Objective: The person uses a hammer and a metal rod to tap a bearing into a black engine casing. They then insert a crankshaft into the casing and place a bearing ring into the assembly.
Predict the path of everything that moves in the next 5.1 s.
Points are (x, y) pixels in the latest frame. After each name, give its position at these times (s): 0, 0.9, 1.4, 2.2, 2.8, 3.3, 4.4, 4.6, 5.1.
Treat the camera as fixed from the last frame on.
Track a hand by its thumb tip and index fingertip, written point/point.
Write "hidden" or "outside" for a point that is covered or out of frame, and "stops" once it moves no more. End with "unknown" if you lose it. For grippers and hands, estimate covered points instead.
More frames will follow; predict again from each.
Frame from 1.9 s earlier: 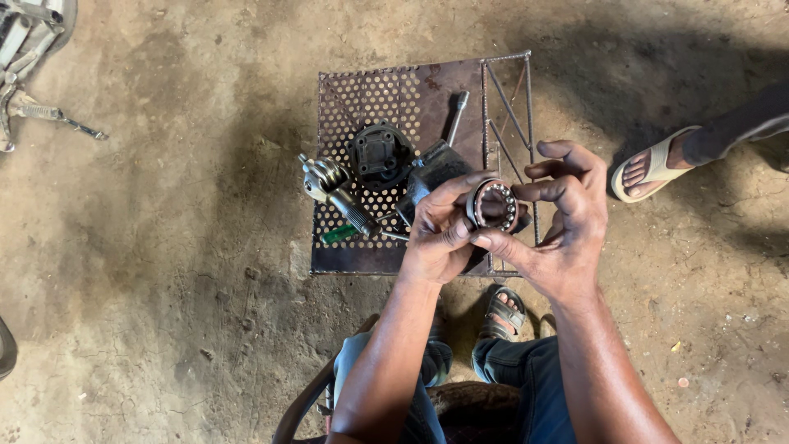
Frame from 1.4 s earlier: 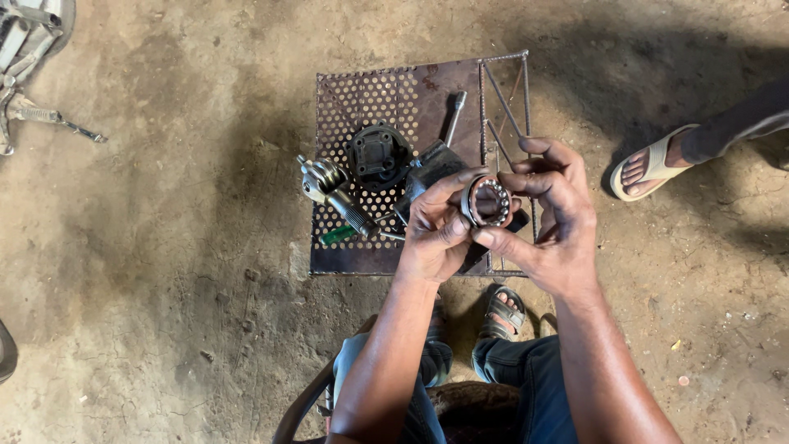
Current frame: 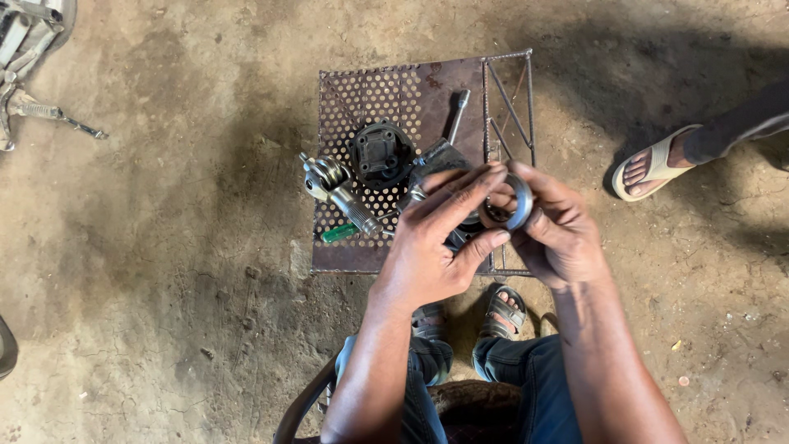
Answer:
steel ball bearing ring: (505, 201) (483, 200) (479, 207) (449, 206) (431, 200) (367, 170) (383, 153) stops
left hand: (507, 233)/(497, 170) (485, 234)/(479, 178) (483, 238)/(455, 151) (458, 180)/(452, 165) (423, 199)/(422, 173) (367, 168)/(356, 149) (386, 137)/(370, 129) (465, 192)/(452, 156) (492, 229)/(478, 180)
right hand: (531, 217)/(523, 167) (515, 219)/(491, 174) (518, 219)/(491, 176) (477, 209)/(453, 199) (466, 214)/(469, 189) (517, 189)/(518, 175) (531, 186)/(534, 172) (540, 179)/(540, 168) (533, 173)/(528, 167)

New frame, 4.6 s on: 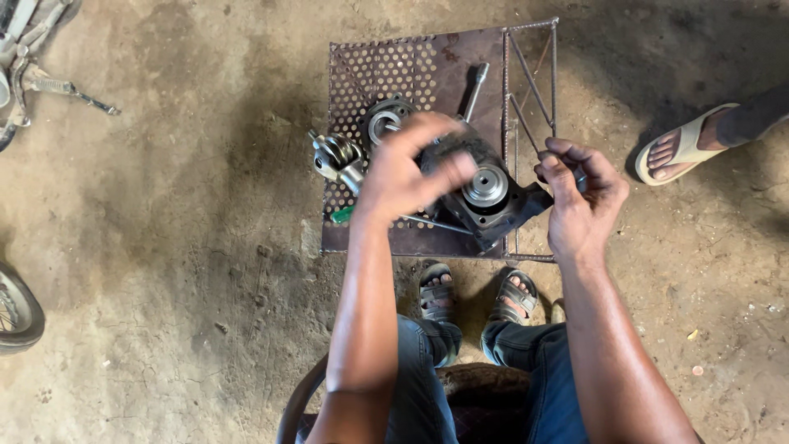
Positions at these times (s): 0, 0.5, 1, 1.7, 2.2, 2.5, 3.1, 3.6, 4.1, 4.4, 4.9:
steel worm gear shaft: (486, 185) (484, 180) (472, 177) (445, 162) (455, 146) (430, 169) (384, 251) (429, 260) (457, 286) (459, 304) (441, 312)
left hand: (469, 171)/(457, 132) (497, 210)/(484, 158) (493, 203)/(471, 153) (415, 130)/(415, 121) (409, 127)/(421, 108) (409, 150)/(414, 128) (355, 222)/(382, 222) (435, 292)/(442, 253) (475, 350)/(473, 285) (467, 362)/(479, 303) (457, 373)/(460, 316)
right hand: (551, 157)/(552, 144) (544, 151)/(539, 143) (540, 151)/(531, 145) (470, 207)/(483, 176) (477, 196)/(468, 186) (458, 208)/(450, 207) (404, 319)/(409, 290) (445, 309)/(446, 291) (461, 309)/(461, 281) (459, 310)/(461, 285) (472, 313)/(481, 302)

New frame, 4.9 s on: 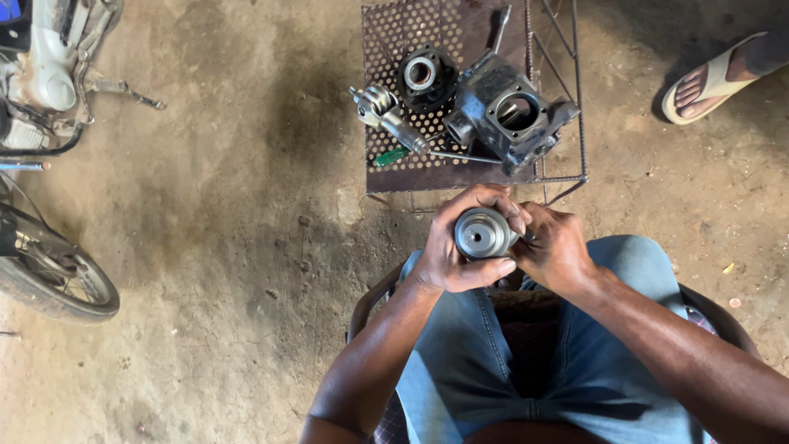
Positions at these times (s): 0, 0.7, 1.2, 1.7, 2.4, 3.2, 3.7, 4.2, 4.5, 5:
steel worm gear shaft: (483, 233) (464, 205) (468, 201) (469, 188) (474, 189) (480, 195) (464, 209) (478, 208) (480, 196) (454, 195)
left hand: (507, 265)/(507, 215) (438, 170)/(459, 172) (459, 170)/(471, 178) (483, 186)/(465, 160) (495, 192)/(478, 168) (451, 184)/(475, 148) (423, 189)/(475, 163) (458, 193)/(490, 170) (488, 184)/(492, 173) (458, 193)/(472, 162)
right hand: (511, 241)/(520, 227) (487, 251)/(509, 231) (494, 252)/(513, 235) (511, 232)/(520, 220) (508, 225)/(525, 223) (528, 215)/(533, 225) (498, 244)/(499, 238) (490, 263)/(494, 272) (495, 251)/(517, 243) (502, 233)/(484, 249)

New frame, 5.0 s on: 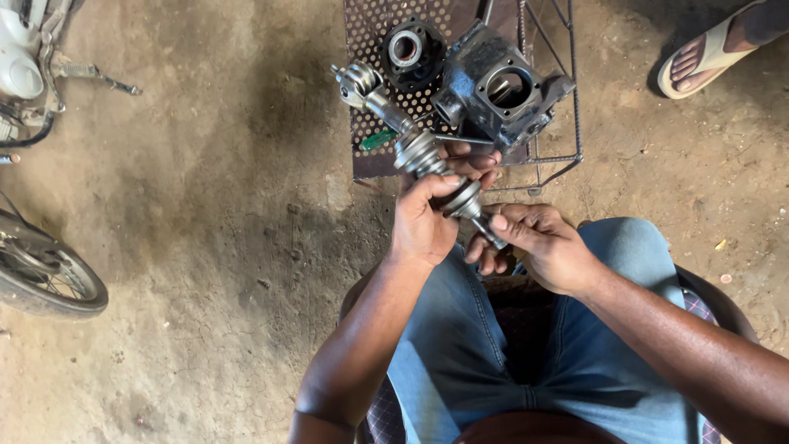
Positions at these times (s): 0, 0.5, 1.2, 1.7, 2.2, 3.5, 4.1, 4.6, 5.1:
steel worm gear shaft: (446, 184) (455, 192) (454, 197) (465, 176) (467, 179) (460, 199) (516, 250) (513, 247) (480, 169)
left hand: (450, 182)/(465, 149) (447, 178)/(486, 157) (469, 183)/(488, 159) (468, 166)/(477, 160) (474, 170)/(485, 159) (474, 219)/(488, 177) (517, 254)/(548, 220) (514, 253)/(540, 209) (493, 173)/(474, 154)
right hand: (496, 223)/(478, 239) (486, 244)/(476, 244) (480, 258)/(491, 244) (489, 226)/(507, 207) (497, 224)/(522, 213) (485, 249)/(476, 244) (530, 193)/(503, 195) (515, 213)/(500, 207) (487, 232)/(497, 220)

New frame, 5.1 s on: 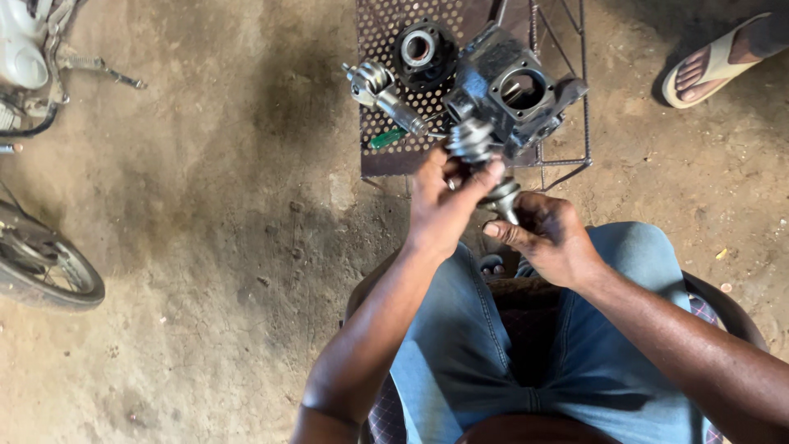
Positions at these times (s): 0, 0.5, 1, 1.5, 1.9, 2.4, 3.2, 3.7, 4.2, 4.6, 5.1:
steel worm gear shaft: (486, 169) (469, 171) (469, 175) (479, 174) (471, 87) (543, 9) outside outside outside outside (565, 48)
black metal engine casing: (508, 90) (508, 90) (508, 90) (508, 90) (508, 90) (491, 60) (494, 87) (532, 83) (536, 96) (537, 102) (538, 93)
left hand: (500, 173)/(480, 154) (462, 154)/(466, 145) (481, 169)/(474, 125) (503, 184)/(488, 155) (497, 114)/(460, 62) (490, 51)/outside (488, 97)/(433, 28) (535, 86)/(461, 36) (541, 103)/(472, 51) (536, 94)/(482, 58) (527, 80)/(486, 56)
right hand: (491, 232)/(501, 220) (515, 216)/(493, 221) (497, 235)/(490, 224) (490, 230)/(503, 219) (511, 135)/(527, 50) outside outside outside outside outside (562, 80)/(569, 23)

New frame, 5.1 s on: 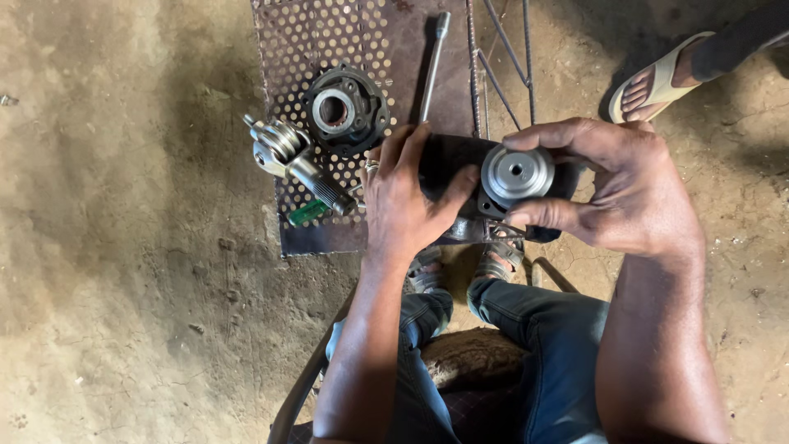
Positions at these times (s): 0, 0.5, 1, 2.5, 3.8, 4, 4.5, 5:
steel worm gear shaft: (515, 175) (506, 192) (510, 189) (506, 191) (496, 171) (495, 171) (502, 174) (506, 175)
left hand: (473, 173)/(424, 129) (516, 223)/(487, 156) (524, 202)/(491, 165) (522, 224)/(507, 158) (522, 207)/(500, 148) (523, 209)/(500, 149) (531, 214)/(508, 156) (520, 202)/(516, 154)
right hand: (513, 217)/(521, 141) (512, 234)/(509, 163) (523, 226)/(510, 165) (672, 188)/(638, 215) (534, 191)/(501, 163) (532, 191)/(500, 163) (530, 191)/(505, 164) (516, 188)/(498, 171)

